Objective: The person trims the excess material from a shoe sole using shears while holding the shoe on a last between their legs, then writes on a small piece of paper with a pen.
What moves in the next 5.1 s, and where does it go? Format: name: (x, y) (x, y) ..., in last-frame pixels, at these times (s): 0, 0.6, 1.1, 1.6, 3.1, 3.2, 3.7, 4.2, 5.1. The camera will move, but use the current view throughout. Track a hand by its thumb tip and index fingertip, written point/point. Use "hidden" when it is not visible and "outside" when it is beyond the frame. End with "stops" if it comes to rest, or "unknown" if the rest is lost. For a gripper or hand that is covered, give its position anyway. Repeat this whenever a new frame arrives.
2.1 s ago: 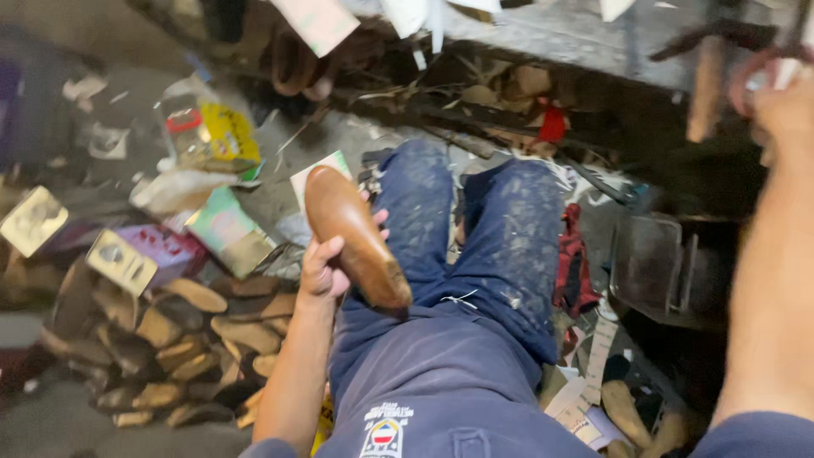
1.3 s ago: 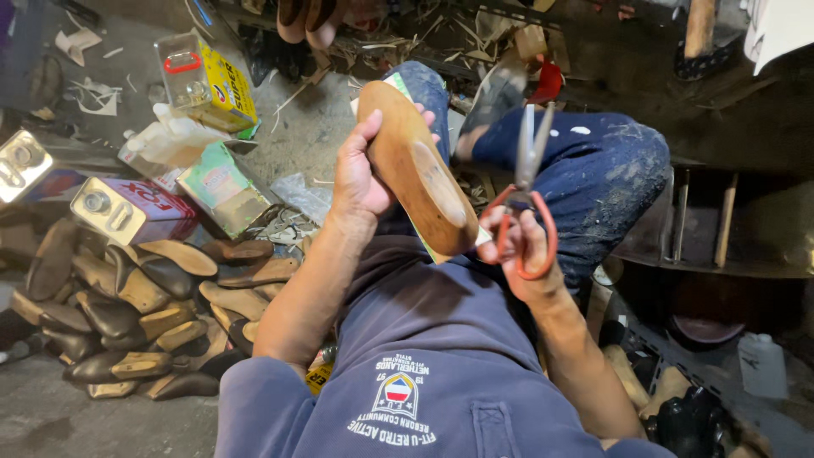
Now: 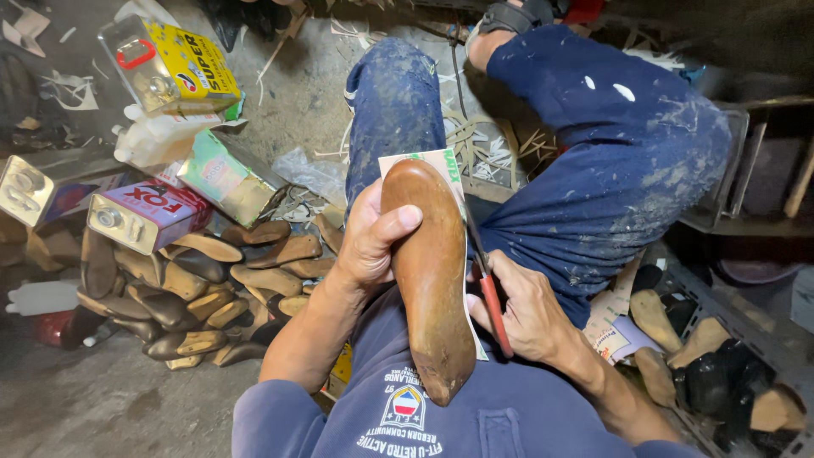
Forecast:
wooden shoe last with white insole: (429, 274) (430, 280) (442, 287) (451, 289) (450, 293) (451, 294) (459, 297) (468, 307) (486, 317)
red-handled shears: (485, 270) (489, 277) (500, 275) (513, 271) (505, 266) (506, 269) (516, 266) (530, 270) (563, 269)
left hand: (423, 210)/(427, 184) (423, 216)/(427, 190) (438, 223)/(443, 193) (453, 227)/(459, 197) (458, 268)/(471, 222) (459, 271)/(471, 224) (467, 283)/(488, 233) (484, 299)/(504, 241) (513, 313)/(532, 250)
right hand: (468, 299)/(476, 283) (477, 301)/(488, 292) (480, 296)/(493, 293) (495, 291)/(513, 292) (486, 276)/(511, 265) (484, 277)/(511, 269) (500, 273)/(530, 274) (508, 286)/(543, 282) (548, 299)/(582, 277)

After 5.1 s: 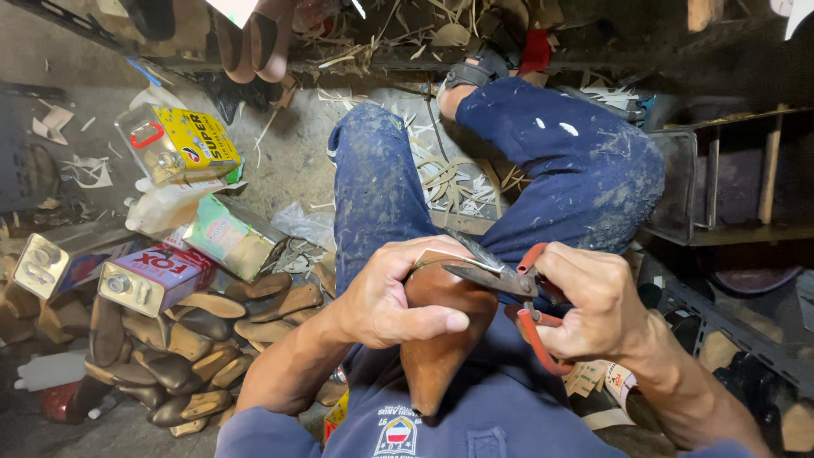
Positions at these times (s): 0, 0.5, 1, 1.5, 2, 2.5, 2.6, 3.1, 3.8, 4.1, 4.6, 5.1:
wooden shoe last with white insole: (443, 331) (450, 327) (455, 329) (460, 331) (462, 322) (430, 211) (400, 199) (335, 218) (333, 223) (336, 221) (334, 213) (333, 206)
red-handled shears: (519, 285) (535, 283) (575, 293) (593, 294) (604, 231) (597, 228) (562, 231) (491, 279) (489, 284) (492, 286) (492, 285) (496, 292)
left hand: (464, 324)/(478, 268) (477, 316)/(498, 270) (491, 325)/(509, 275) (500, 325)/(523, 276) (505, 316)/(527, 268) (468, 307)/(476, 251) (468, 289)/(472, 239) (421, 248)/(400, 204) (423, 257)/(402, 206) (425, 256)/(403, 206) (428, 260)/(409, 214) (431, 269)/(417, 223)
right hand: (507, 313)/(537, 291) (533, 303)/(549, 279) (589, 324)/(597, 287) (606, 329)/(616, 282) (598, 280)/(658, 271) (525, 286)/(523, 245) (495, 277)/(495, 242) (469, 318)/(471, 300) (466, 314)/(472, 306) (469, 317)/(478, 314) (477, 322)/(483, 318) (482, 325)/(489, 326)

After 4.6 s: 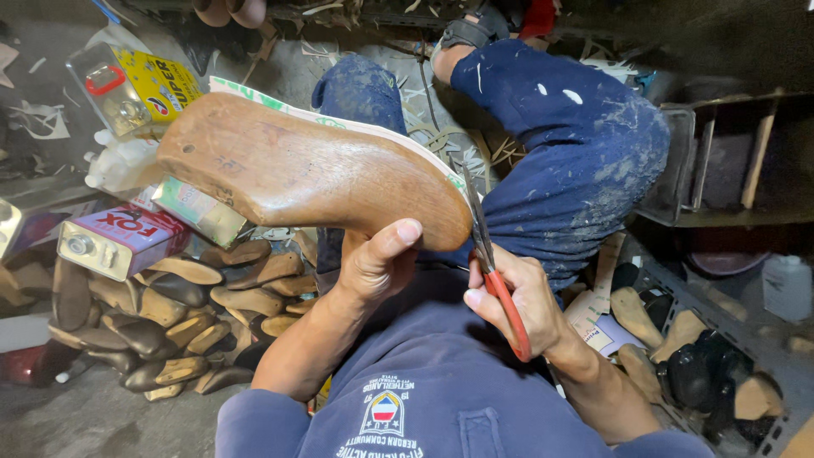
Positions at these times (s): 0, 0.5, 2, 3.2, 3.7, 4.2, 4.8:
wooden shoe last with white insole: (315, 170) (315, 162) (335, 170) (351, 179) (371, 190) stops
red-handled shears: (485, 256) (488, 263) (488, 272) (492, 276) (489, 272) (484, 273) (482, 271)
left hand: (417, 227)/(399, 177) (420, 236)/(407, 187) (424, 260)/(417, 224) (422, 283)/(422, 246) (433, 290)/(437, 252) (435, 298)/(439, 264) (444, 308)/(450, 271)
right hand: (466, 293)/(472, 289) (472, 297)/(478, 298) (478, 309)/(490, 314) (482, 308)/(493, 315) (474, 299)/(483, 300) (473, 306)/(482, 310) (468, 302)/(478, 306)

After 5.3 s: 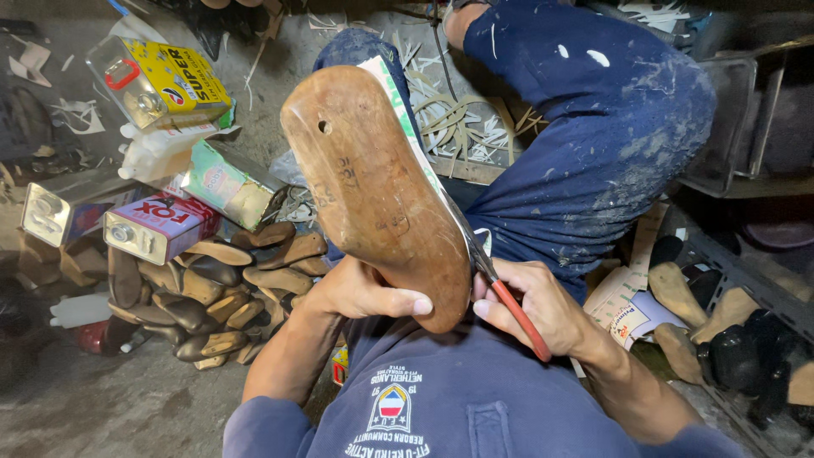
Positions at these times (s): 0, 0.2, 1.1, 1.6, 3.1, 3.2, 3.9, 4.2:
wooden shoe last with white insole: (378, 195) (379, 198) (384, 199) (386, 202) (410, 229) (410, 229) (416, 243) (419, 249)
left hand: (447, 321)/(458, 276) (445, 317)/(456, 277) (355, 249)/(384, 203) (350, 204)/(381, 168) (382, 215)/(402, 182) (381, 217)/(403, 184) (385, 235)/(408, 201) (395, 245)/(409, 204)

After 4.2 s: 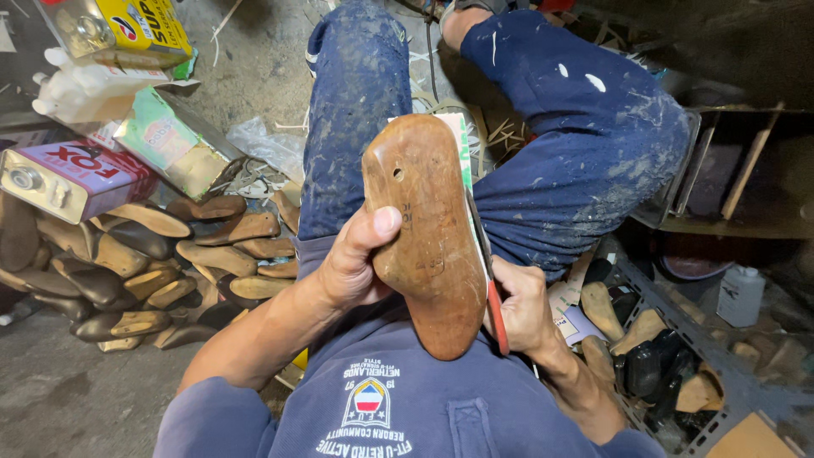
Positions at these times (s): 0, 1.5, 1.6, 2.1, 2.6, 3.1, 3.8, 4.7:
wooden shoe last with white insole: (427, 234) (437, 240) (445, 247) (413, 188) (382, 141) (417, 201) (416, 239) (422, 232)
red-handled shears: (488, 272) (487, 237) (491, 225) (526, 206) (519, 208) (484, 228) (469, 227) (475, 228)
left hand: (405, 226)/(421, 188) (423, 226)/(435, 172) (430, 232)/(443, 177) (377, 152)/(424, 142) (353, 119)/(417, 107) (361, 163)/(395, 123) (381, 251)/(436, 168) (387, 245)/(447, 167)
right hand: (465, 289)/(488, 298) (450, 263)/(473, 256) (442, 251)/(466, 231) (498, 228)/(498, 221) (495, 225)/(503, 227) (435, 280)/(453, 241) (457, 254)/(434, 217) (461, 257)/(465, 252)

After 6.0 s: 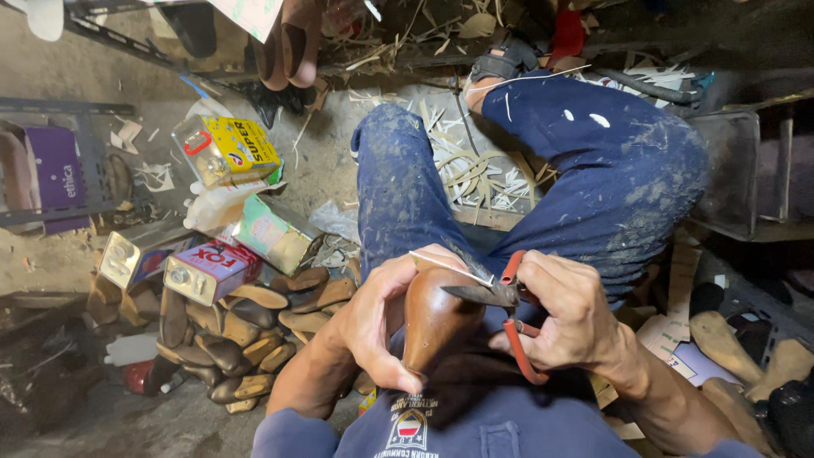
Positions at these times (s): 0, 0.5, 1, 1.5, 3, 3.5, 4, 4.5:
wooden shoe last with white insole: (439, 318) (443, 336) (450, 351) (458, 353) (499, 256) (459, 245) stops
red-handled shears: (506, 296) (521, 310) (548, 323) (537, 319) (542, 311) (435, 282) hidden hidden
pink insole sheet with green print: hidden hidden hidden hidden outside outside (287, 14) outside
left hand: (415, 388)/(468, 285) (427, 397)/(467, 296) (436, 400)/(476, 305) (444, 405)/(480, 317) (432, 333)/(434, 256) (201, 18)/(236, 36) (213, 35)/(218, 42) outside
right hand: (487, 342)/(515, 291) (509, 355)/(525, 303) (547, 354)/(564, 325) (538, 345)/(546, 311) (562, 313)/(570, 286) outside outside outside

